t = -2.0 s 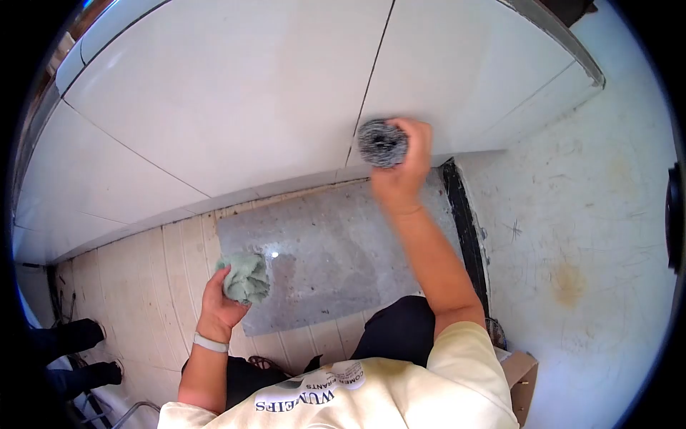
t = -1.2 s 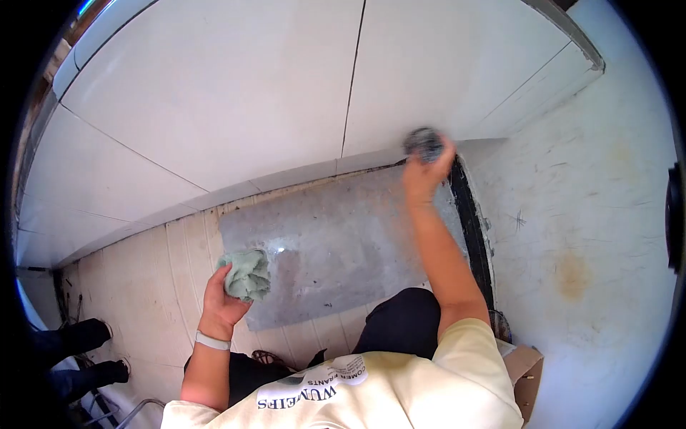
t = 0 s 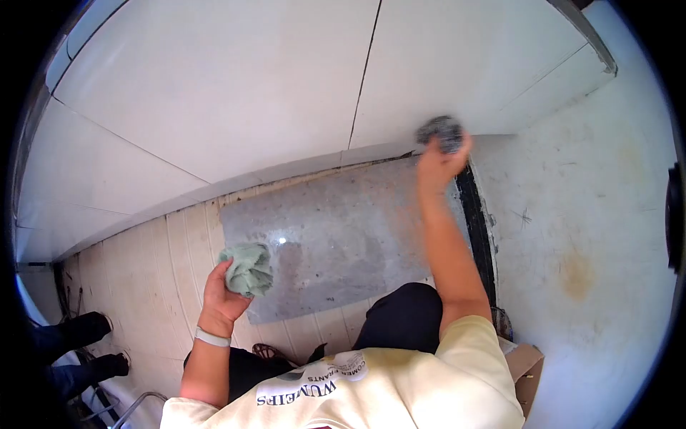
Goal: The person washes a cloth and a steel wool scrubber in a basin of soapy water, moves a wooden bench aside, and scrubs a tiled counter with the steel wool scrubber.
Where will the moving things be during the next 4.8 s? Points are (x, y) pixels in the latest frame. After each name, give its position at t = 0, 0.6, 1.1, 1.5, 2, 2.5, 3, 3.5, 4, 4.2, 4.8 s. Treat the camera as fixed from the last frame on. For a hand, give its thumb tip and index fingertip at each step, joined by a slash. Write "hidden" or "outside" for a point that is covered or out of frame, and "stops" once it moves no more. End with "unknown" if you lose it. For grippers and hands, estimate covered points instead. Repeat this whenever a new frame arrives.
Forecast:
steel wool scrubber: (441, 133) (431, 144) (392, 153) (522, 105) (492, 125) (494, 119) (361, 145) (362, 132) (381, 152) (397, 142) (400, 145)
right hand: (436, 133)/(452, 126) (426, 145)/(444, 130) (394, 154)/(406, 134) (513, 102)/(530, 106) (485, 121)/(503, 124) (482, 116)/(500, 118) (371, 139)/(372, 122) (373, 133)/(370, 115) (386, 147)/(389, 133) (391, 141)/(402, 125) (400, 140)/(409, 127)

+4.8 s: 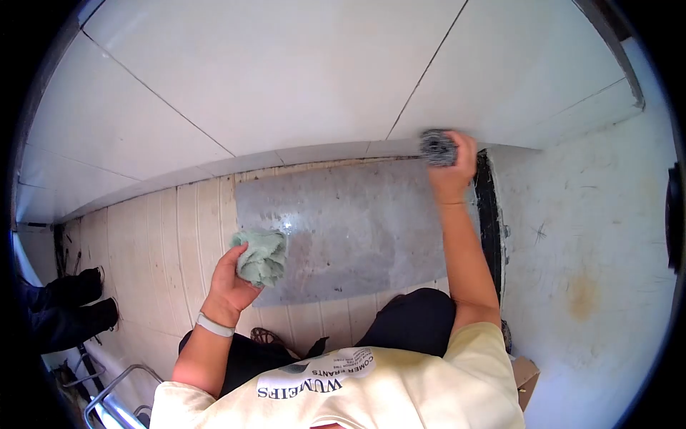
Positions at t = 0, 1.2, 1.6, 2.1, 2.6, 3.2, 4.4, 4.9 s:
steel wool scrubber: (437, 148) (481, 98) (332, 217) (305, 218) (328, 196) (316, 211) (293, 219) (301, 221)
light green cloth: (260, 256) (254, 256) (244, 247) (226, 259) (229, 247) (215, 252) (269, 246) (273, 239)
left hand: (246, 242)/(261, 236) (239, 247)/(253, 237) (226, 238)/(239, 228) (204, 247)/(217, 237) (208, 238)/(221, 232) (205, 251)/(218, 241) (264, 252)/(259, 227) (280, 268)/(252, 226)
right hand: (437, 142)/(449, 130) (459, 101)/(486, 77) (328, 223)/(330, 204) (307, 214)/(303, 216) (329, 196)/(323, 199) (324, 208)/(310, 206) (302, 219)/(285, 214) (306, 222)/(291, 219)

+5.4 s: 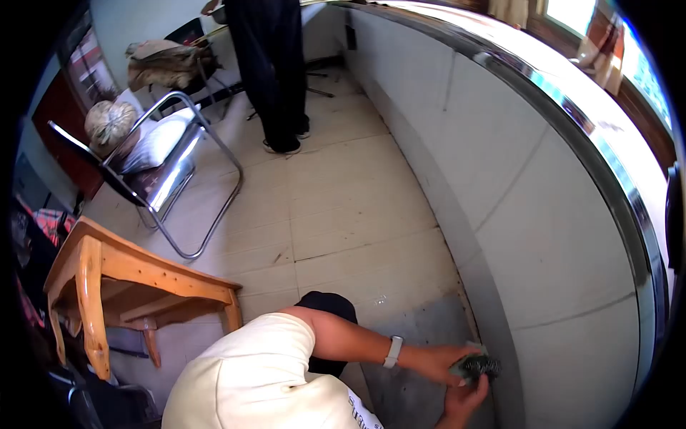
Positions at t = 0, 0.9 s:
light green cloth: (467, 363) (449, 381)
left hand: (462, 378)/(482, 346) (464, 325)/(465, 329)

